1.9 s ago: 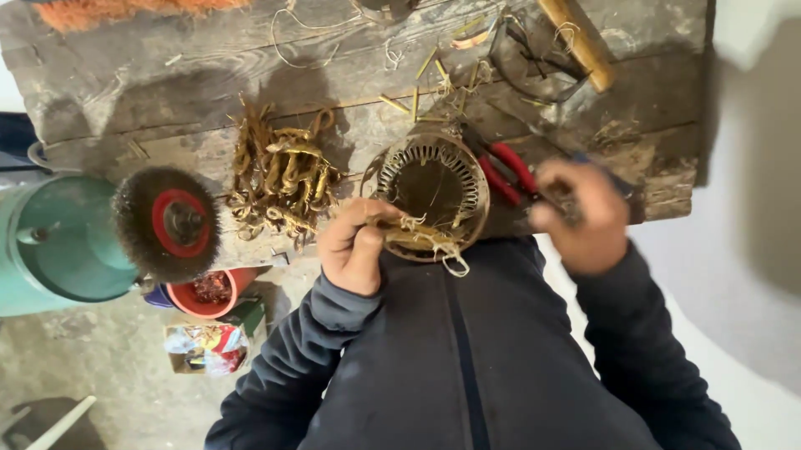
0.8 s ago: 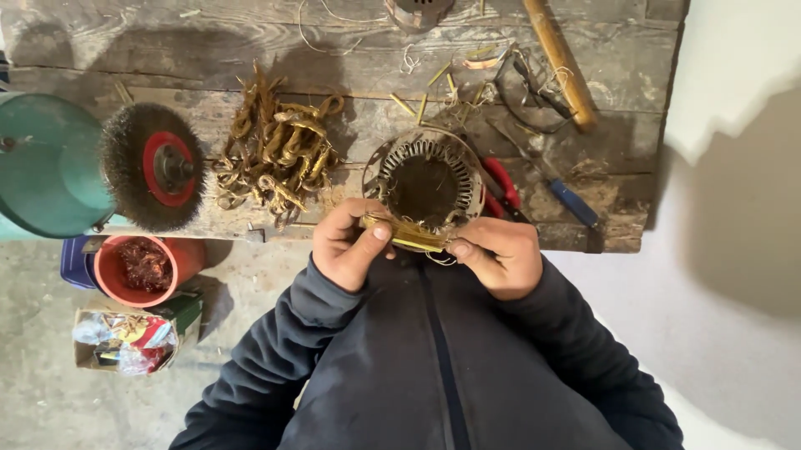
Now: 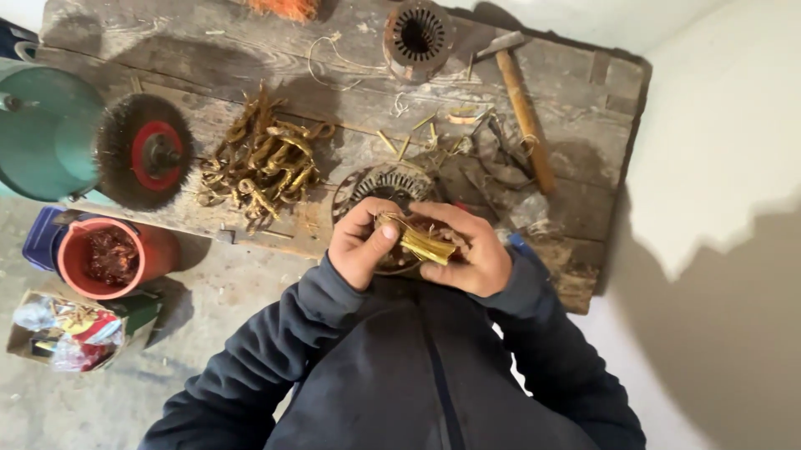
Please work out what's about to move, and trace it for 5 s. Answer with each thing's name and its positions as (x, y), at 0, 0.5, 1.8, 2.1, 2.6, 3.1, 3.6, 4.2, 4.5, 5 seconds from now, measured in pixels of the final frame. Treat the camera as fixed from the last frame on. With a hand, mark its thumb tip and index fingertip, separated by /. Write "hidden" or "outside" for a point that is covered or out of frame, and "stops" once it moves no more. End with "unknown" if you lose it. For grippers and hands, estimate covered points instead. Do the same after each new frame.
golden copper wire bundle: (418, 240) (433, 237) (449, 158) (428, 152) (423, 161) (414, 151) (417, 155) (418, 153) (417, 149) (401, 153)
thin yellow insulation strip: (425, 251) (439, 246) (465, 162) (450, 163) (436, 171) (509, 159) hidden hidden hidden hidden
left hand: (391, 226)/(397, 217) (410, 216)/(418, 218) (427, 167)/(430, 160) (400, 155)/(406, 150) (400, 163)/(403, 161) (388, 154)/(393, 151) (390, 154)/(395, 149) (396, 165)/(405, 153) (398, 169)/(404, 160) (368, 159)/(381, 152)
right hand: (426, 276)/(414, 209) (457, 248)/(442, 230) (442, 172)/(456, 166) (480, 168)/(493, 168) (447, 173)/(461, 167) (512, 169)/(524, 160) (450, 206)/(432, 188) (404, 171)/(411, 161) (412, 167)/(417, 159) (529, 129)/(535, 119)

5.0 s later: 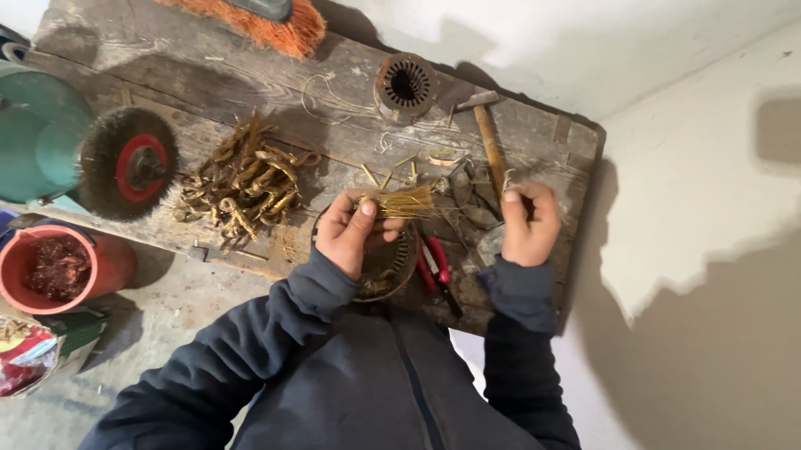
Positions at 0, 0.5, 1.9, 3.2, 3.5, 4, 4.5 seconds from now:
golden copper wire bundle: (399, 202) (429, 239) (406, 257) (370, 283) (377, 281) (365, 280) (374, 296)
left hand: (367, 205)/(379, 198) (405, 244)/(412, 227) (397, 270)/(405, 238) (368, 294)/(362, 262) (374, 285)/(366, 285) (367, 293)/(358, 252) (360, 289)/(360, 320)
right hand: (517, 196)/(523, 187) (465, 206)/(412, 216) (424, 258)/(406, 268) (381, 282)/(391, 293) (373, 291)/(394, 288) (369, 280)/(382, 278) (383, 292)/(413, 287)

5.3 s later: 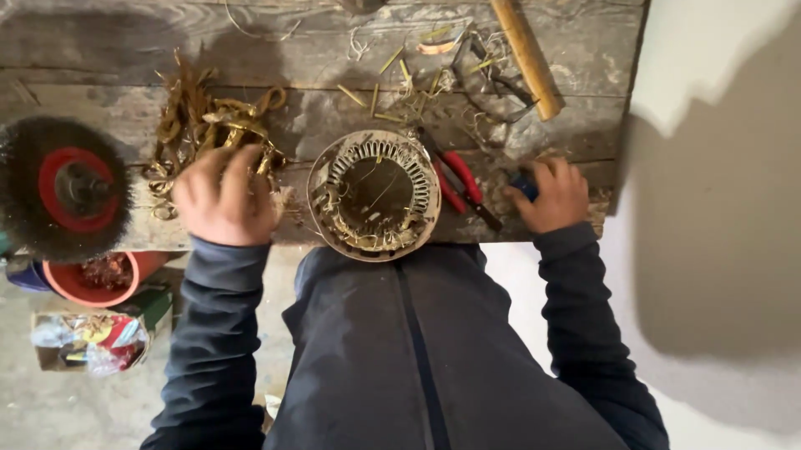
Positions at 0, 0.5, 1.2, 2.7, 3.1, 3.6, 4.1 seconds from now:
blue-handled screwdriver: (513, 175) (532, 230) (497, 241) (489, 255) (491, 247) (487, 250) (484, 252)
large round motor stator: (374, 195) (366, 174) (364, 170) (364, 186) (366, 183) (367, 187) (372, 186)
left hand: (246, 177)/(249, 146) (384, 217)/(381, 201) (387, 253)/(358, 220) (376, 228)/(363, 227) (380, 219)/(379, 203) (389, 235)/(376, 216) (388, 221)/(388, 202)
right hand: (511, 187)/(531, 163) (550, 241)/(547, 209) (509, 258)/(521, 227) (502, 271)/(527, 257) (502, 259)/(526, 250) (498, 265)/(520, 258) (497, 269)/(523, 264)

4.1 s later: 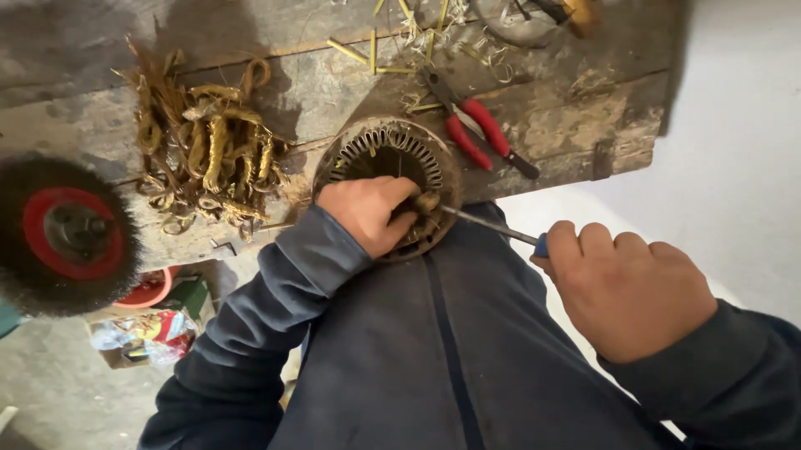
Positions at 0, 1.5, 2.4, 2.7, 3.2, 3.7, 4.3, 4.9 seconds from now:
blue-handled screwdriver: (526, 239) (489, 233) (539, 217) (560, 136) hidden hidden hidden (517, 122)
large round motor stator: (388, 186) (374, 197) stops
golden copper wire bundle: (422, 206) (428, 208) (388, 189) (344, 182) (314, 178) (333, 184) (355, 187) (359, 217)
left hand: (411, 217)/(409, 196) (443, 234)/(397, 224) (396, 191)/(383, 191) (330, 182)/(329, 182) (270, 192)/(300, 188) (306, 199)/(326, 193) (343, 194)/(339, 188) (374, 227)/(386, 225)
right hand: (545, 264)/(576, 256) (491, 255)/(501, 231) (564, 240)/(575, 217) (569, 163)/(586, 147) (508, 155)/(511, 140) (423, 207)/(418, 203) (475, 241)/(458, 235) (374, 237)/(364, 228)

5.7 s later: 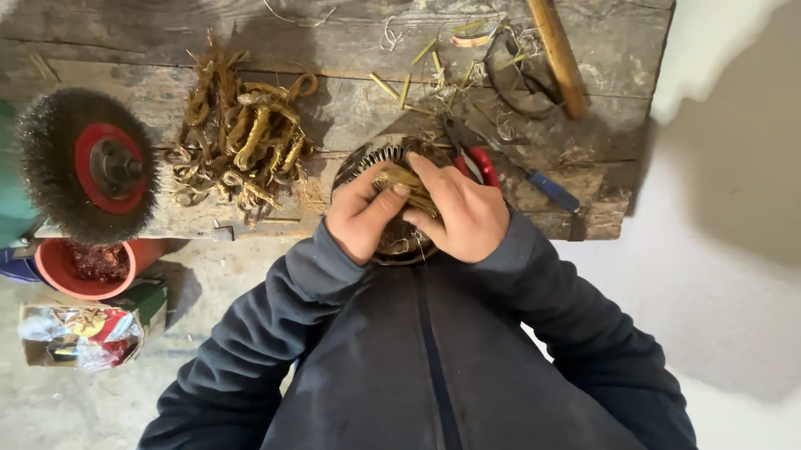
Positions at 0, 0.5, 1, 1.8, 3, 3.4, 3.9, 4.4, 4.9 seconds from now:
golden copper wire bundle: (407, 186) (421, 206) (417, 211) (411, 226) (390, 241) (386, 231) (375, 261) (371, 241) (260, 165)
left hand: (402, 188)/(414, 179) (415, 238)/(428, 173) (413, 218)/(393, 209) (389, 226)/(387, 215) (390, 258)/(376, 244) (375, 230)/(368, 213) (370, 269)/(378, 275) (355, 244)/(356, 222) (257, 178)/(245, 163)
right hand: (408, 215)/(414, 153) (417, 214)/(426, 209) (424, 276)/(434, 212) (415, 234)/(435, 232) (391, 245)/(400, 226) (394, 221)/(403, 240) (386, 263)/(391, 243) (380, 247)/(402, 247) (440, 177)/(445, 125)

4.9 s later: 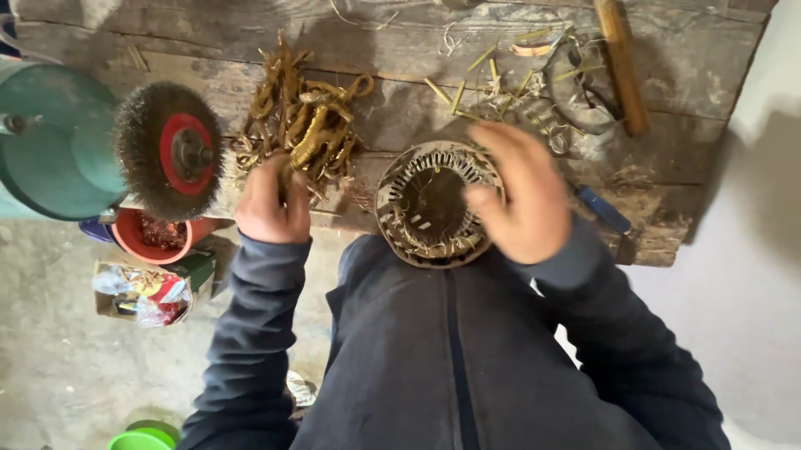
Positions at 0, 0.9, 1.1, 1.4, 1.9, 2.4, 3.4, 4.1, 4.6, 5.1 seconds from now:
blue-handled screwdriver: (576, 189) (560, 196) (583, 201) (580, 253) (597, 246) (576, 248) (573, 252) (599, 263) (577, 263) (574, 266)
large round motor stator: (438, 204) (438, 204) (430, 201) (437, 201) (447, 200) (446, 208) (459, 208) stops
left hand: (294, 172)/(285, 157) (364, 223)/(382, 207) (396, 258)/(409, 223) (389, 251)/(410, 214) (422, 241)/(425, 227) (443, 248)/(449, 230) (486, 208)/(483, 199) stops
right hand: (470, 185)/(479, 133) (568, 219)/(580, 192) (601, 229)/(613, 206) (626, 272)/(624, 248) (654, 275)/(640, 239) (625, 273)/(612, 233) (615, 277)/(619, 243) (638, 293)/(645, 258) (622, 292)/(616, 252) (606, 299)/(622, 268)

